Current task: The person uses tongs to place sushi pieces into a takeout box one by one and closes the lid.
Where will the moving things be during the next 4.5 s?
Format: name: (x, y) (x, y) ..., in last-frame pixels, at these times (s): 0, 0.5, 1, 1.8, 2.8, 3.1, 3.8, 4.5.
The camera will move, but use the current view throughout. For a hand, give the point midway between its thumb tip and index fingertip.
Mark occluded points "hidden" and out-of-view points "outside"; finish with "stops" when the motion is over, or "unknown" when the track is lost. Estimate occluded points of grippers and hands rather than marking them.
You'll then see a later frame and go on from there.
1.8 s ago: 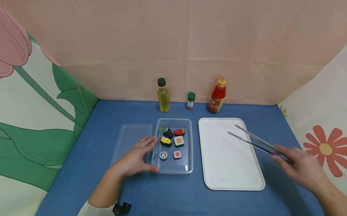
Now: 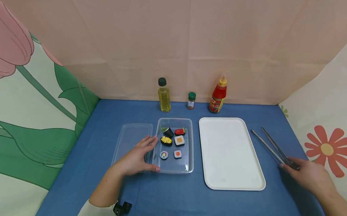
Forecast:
right hand: (283, 163) (281, 166) (281, 161) (257, 152) (222, 147) (211, 147) (185, 150) (150, 161)

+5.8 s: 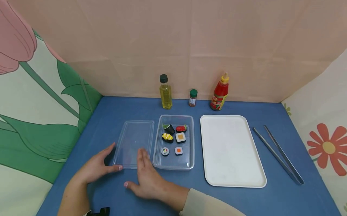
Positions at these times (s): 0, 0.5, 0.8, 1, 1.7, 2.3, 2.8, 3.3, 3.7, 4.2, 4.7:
clear plastic lid: (135, 143) (135, 144) (130, 143) (128, 143) (128, 131) (144, 125) (156, 127) (164, 130) (171, 133) (174, 136) (173, 137)
left hand: (117, 155) (117, 156) (112, 155) (111, 154) (107, 148) (123, 145) (131, 137) (136, 135) (145, 136) (149, 126) (152, 121)
right hand: (130, 165) (133, 162) (133, 162) (132, 161) (134, 155) (160, 144) (175, 146) (188, 138) (195, 133) (194, 130) (190, 126)

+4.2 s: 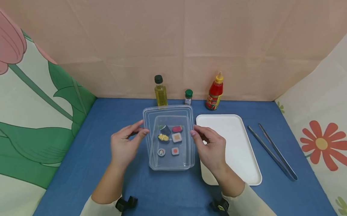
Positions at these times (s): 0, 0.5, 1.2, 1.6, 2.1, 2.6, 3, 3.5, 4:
left hand: (144, 127) (148, 122) (153, 126) (154, 125) (154, 127) (153, 132) (152, 144) (152, 149) (151, 148)
right hand: (190, 130) (186, 126) (185, 127) (186, 128) (186, 130) (184, 137) (184, 147) (183, 150) (184, 147)

